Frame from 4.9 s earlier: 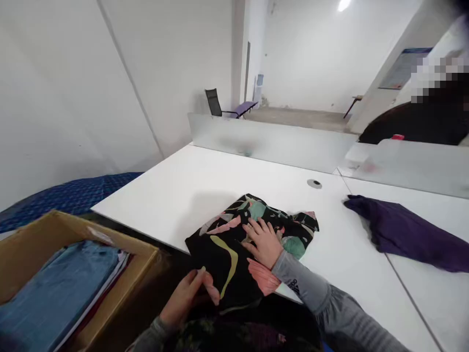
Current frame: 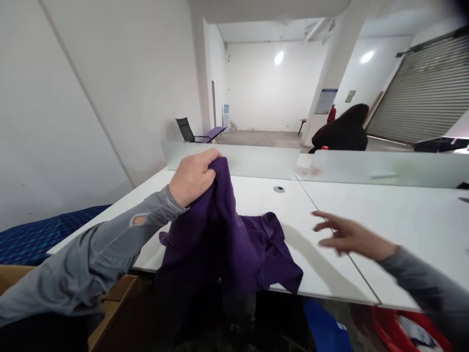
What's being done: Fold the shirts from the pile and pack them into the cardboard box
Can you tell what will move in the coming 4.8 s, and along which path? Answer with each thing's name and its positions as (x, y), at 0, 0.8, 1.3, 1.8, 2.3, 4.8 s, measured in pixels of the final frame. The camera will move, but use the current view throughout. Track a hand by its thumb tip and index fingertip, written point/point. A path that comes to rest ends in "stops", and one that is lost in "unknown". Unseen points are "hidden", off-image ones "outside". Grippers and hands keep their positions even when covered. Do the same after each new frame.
purple button-up shirt: (224, 240) (300, 241) (238, 224) (255, 236) (229, 232) (243, 230)
left hand: (211, 169)/(225, 164) (232, 265)/(238, 269) (184, 194)/(184, 194) (250, 219)/(251, 208) (185, 201)/(182, 197) (221, 189)/(220, 188)

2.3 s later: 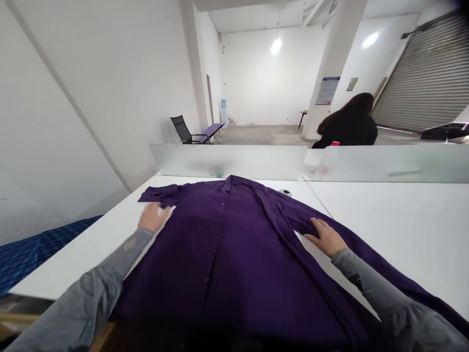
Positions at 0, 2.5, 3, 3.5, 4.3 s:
purple button-up shirt: (231, 249) (247, 241) (250, 238) (251, 233) (256, 230)
left hand: (177, 215)/(174, 209) (221, 194)/(219, 192) (230, 192)/(227, 186) (241, 190)/(239, 189) (242, 184)/(234, 182)
right hand: (307, 233)/(308, 221) (287, 211)/(290, 204) (290, 207)/(293, 201) stops

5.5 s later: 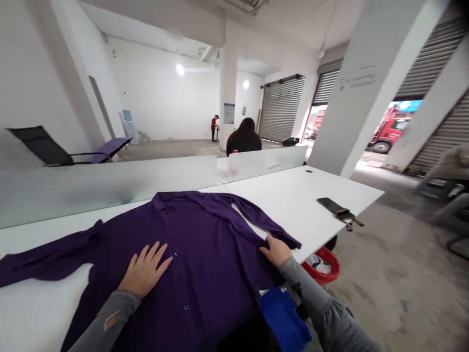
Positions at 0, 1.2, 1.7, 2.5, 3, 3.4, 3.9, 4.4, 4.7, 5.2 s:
purple button-up shirt: (187, 264) (181, 257) (185, 263) (179, 272) (177, 280) (180, 271) (176, 275) (182, 278) (184, 276) (180, 274)
right hand: (263, 248)/(265, 244) (217, 340)/(213, 316) (238, 325)/(229, 317) outside/(217, 330) (229, 338)/(213, 333) (264, 283)/(255, 276) (260, 280)/(252, 272) (271, 283)/(264, 271) (287, 277)/(278, 264) (242, 262)/(237, 257)

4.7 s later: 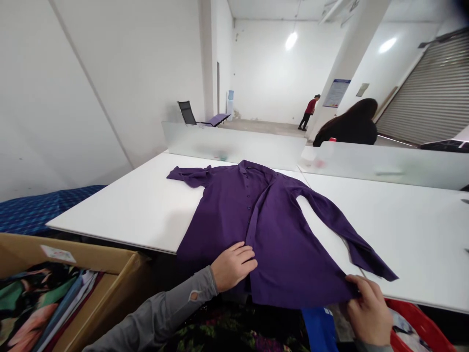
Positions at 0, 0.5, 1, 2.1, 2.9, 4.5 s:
purple button-up shirt: (253, 227) (255, 222) (251, 216) (249, 210) (249, 205) (251, 219)
left hand: (252, 267)/(257, 264) (252, 244)/(260, 241) (253, 214)/(253, 211) (251, 218)/(252, 211) (256, 225)/(255, 210) (244, 208)/(245, 210)
right hand: (355, 295)/(348, 276) (309, 244)/(303, 239) (276, 175)/(280, 173) (244, 170)/(249, 171) unknown

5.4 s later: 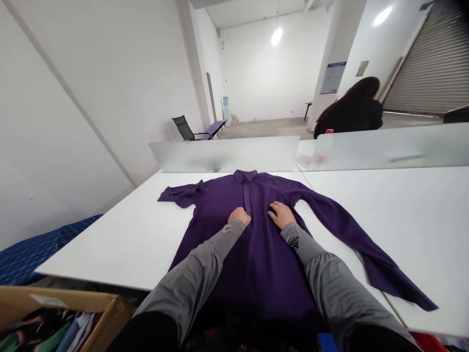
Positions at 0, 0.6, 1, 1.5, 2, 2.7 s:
left hand: (247, 217)/(246, 216) (246, 215)/(245, 205) (237, 234)/(238, 224) (233, 281)/(239, 270) (233, 268)/(236, 256) (235, 272)/(242, 256)
right hand: (269, 211)/(268, 205) (270, 210)/(269, 205) (279, 207)/(275, 202) (257, 241)/(256, 232) (236, 288)/(241, 275) (238, 299)/(243, 290)

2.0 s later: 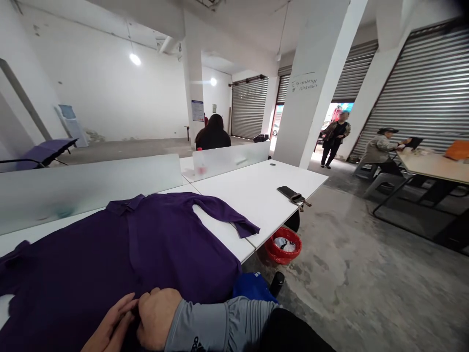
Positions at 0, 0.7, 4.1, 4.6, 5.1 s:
purple button-up shirt: (136, 269) (139, 274) (145, 274) (133, 276) (134, 272)
left hand: (128, 310)/(131, 295) (134, 311)/(142, 288) unknown
right hand: (136, 326)/(142, 307) (142, 334)/(148, 319) (250, 277)/(238, 264) (247, 267)/(241, 259) (248, 262)/(243, 260)

